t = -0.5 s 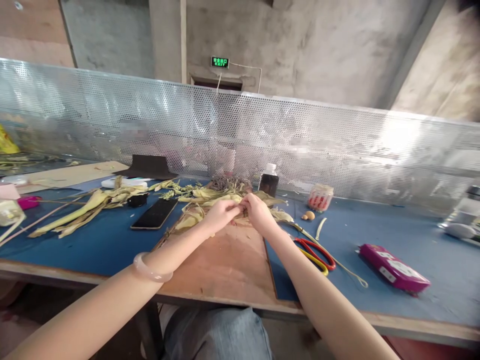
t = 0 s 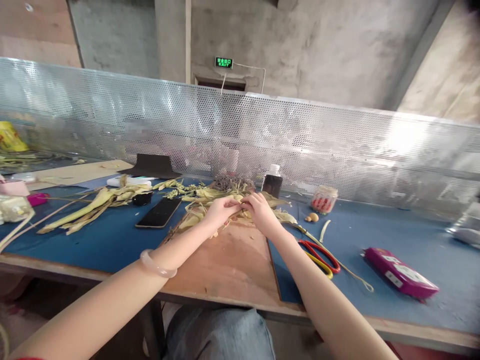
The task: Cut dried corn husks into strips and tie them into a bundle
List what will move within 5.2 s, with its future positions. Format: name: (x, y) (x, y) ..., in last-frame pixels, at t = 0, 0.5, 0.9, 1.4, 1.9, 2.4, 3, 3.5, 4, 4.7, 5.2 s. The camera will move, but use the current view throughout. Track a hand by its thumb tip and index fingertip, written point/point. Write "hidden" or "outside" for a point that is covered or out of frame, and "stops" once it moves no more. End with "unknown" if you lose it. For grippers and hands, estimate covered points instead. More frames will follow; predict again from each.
small corn husk bundle with black tie: (241, 203) (241, 203) (239, 203) (236, 204) (234, 205) (237, 202) (238, 201) (248, 265) (240, 280) (234, 283) (233, 284)
left hand: (243, 205)/(243, 208) (241, 203)/(242, 206) (237, 201)/(237, 205) (232, 198)/(232, 202) (231, 197)/(230, 200) (235, 192)/(233, 197) (238, 192)/(236, 196) (245, 258)/(245, 267) (240, 271)/(240, 277) (233, 277)/(231, 283) (231, 282)/(234, 287)
right hand: (244, 203)/(240, 205) (245, 203)/(242, 207) (242, 203)/(239, 207) (241, 204)/(240, 211) (240, 206)/(238, 212) (241, 202)/(240, 207) (241, 200)/(241, 204) (257, 256)/(248, 265) (249, 277)/(245, 283) (243, 289)/(239, 300) (239, 283)/(234, 291)

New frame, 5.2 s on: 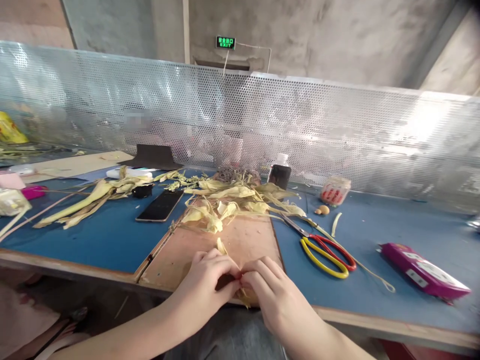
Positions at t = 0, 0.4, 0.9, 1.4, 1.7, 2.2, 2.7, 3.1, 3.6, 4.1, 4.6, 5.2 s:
small corn husk bundle with black tie: (239, 283) (239, 283) (239, 284) (238, 283) (238, 283) (236, 284) (234, 284) (233, 283) (232, 278) (231, 275) (232, 262) (232, 264)
left hand: (237, 281)/(241, 286) (235, 282)/(239, 285) (237, 285)/(240, 286) (242, 279)/(239, 286) (243, 278)/(238, 284) (240, 278)/(234, 283) (240, 277)/(236, 283) (236, 281)/(236, 285) (235, 277)/(234, 284) (234, 272)/(231, 279) (230, 264)/(226, 271) (224, 269)/(227, 275)
right hand: (247, 284)/(241, 292) (250, 278)/(243, 289) (248, 279)/(242, 284) (247, 283)/(244, 285) (249, 280)/(243, 286) (246, 277)/(242, 282) (244, 287)/(238, 291) (241, 292)/(231, 295) (239, 285)/(237, 288) (238, 280)/(241, 283) (239, 276)/(234, 280) (236, 278)/(235, 283)

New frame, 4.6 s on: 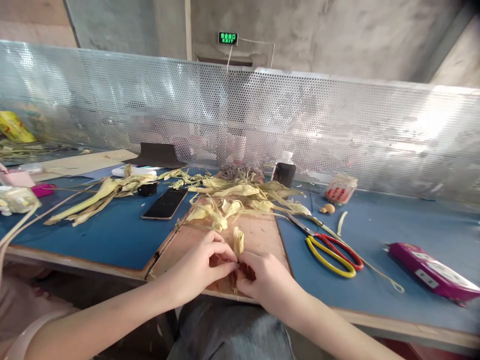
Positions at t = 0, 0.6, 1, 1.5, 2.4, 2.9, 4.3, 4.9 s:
left hand: (236, 262)/(232, 268) (230, 267)/(234, 273) (230, 270)/(234, 275) (231, 271)/(236, 275) (230, 267)/(235, 270) (232, 267)/(233, 271) (241, 260)/(235, 273) (235, 256)/(228, 270)
right hand: (244, 273)/(240, 277) (242, 276)/(241, 281) (244, 278)/(241, 276) (242, 272)/(241, 276) (253, 270)/(248, 271) (257, 275)/(253, 275) (245, 266)/(247, 270) (244, 266)/(250, 272)

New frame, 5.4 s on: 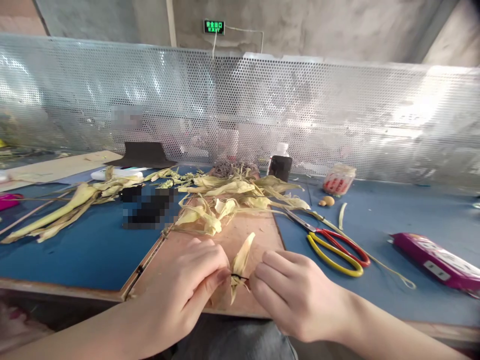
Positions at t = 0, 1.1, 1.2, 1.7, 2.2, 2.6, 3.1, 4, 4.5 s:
small corn husk bundle with black tie: (239, 269) (242, 283) (241, 283) (241, 276) (241, 276) (241, 277) (244, 276) (255, 278) (250, 276)
left hand: (220, 272)/(218, 289) (228, 289)/(222, 313) (227, 289)/(224, 312) (243, 288)/(223, 307) (235, 269)/(225, 294) (234, 266)/(216, 289) (236, 259)/(225, 283) (235, 299)/(254, 294) (252, 288)/(255, 296)
right hand: (258, 286)/(267, 299) (247, 300)/(255, 306) (249, 301)/(254, 310) (249, 300)/(256, 306) (248, 294)/(255, 299) (255, 301)/(255, 313) (253, 310)/(257, 324) (263, 274)/(267, 296) (262, 279)/(259, 290)

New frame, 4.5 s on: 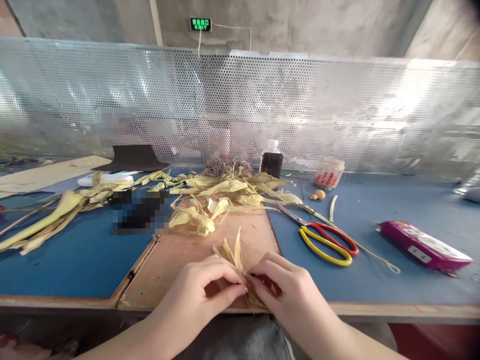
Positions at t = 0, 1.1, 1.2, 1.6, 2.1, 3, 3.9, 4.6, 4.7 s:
left hand: (244, 286)/(247, 293) (242, 276)/(243, 281) (242, 277)/(245, 284) (247, 288)/(247, 287) (244, 278)/(245, 285) (238, 282)/(243, 279) (240, 283)/(245, 285) stops
right hand: (255, 276)/(251, 287) (247, 283)/(247, 291) (246, 284)/(247, 292) (248, 280)/(247, 292) (249, 288)/(249, 283) (245, 284)/(251, 293) (242, 278)/(249, 291) (243, 271)/(254, 287) (245, 270)/(253, 284)

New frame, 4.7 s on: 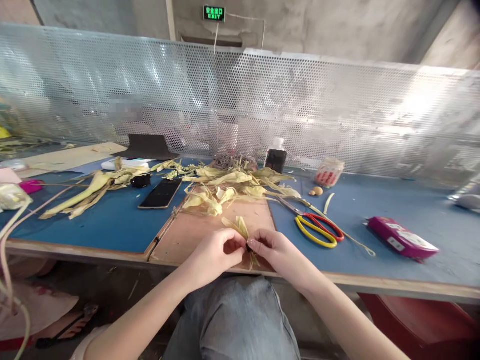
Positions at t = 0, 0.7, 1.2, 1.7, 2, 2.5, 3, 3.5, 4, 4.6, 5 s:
left hand: (245, 250)/(246, 251) (248, 248)/(248, 250) (247, 241)/(248, 245) (248, 241)/(250, 245) (247, 241)/(251, 244) (247, 242)/(247, 249) (246, 241)/(247, 249) (247, 243)/(247, 247) (244, 240)/(246, 247) (237, 240)/(238, 245) (239, 237)/(240, 239)
right hand: (247, 240)/(253, 252) (252, 238)/(254, 249) (253, 241)/(250, 247) (252, 247)/(248, 246) (251, 246)/(249, 247) (252, 244)/(249, 251) (255, 244)/(252, 253) stops

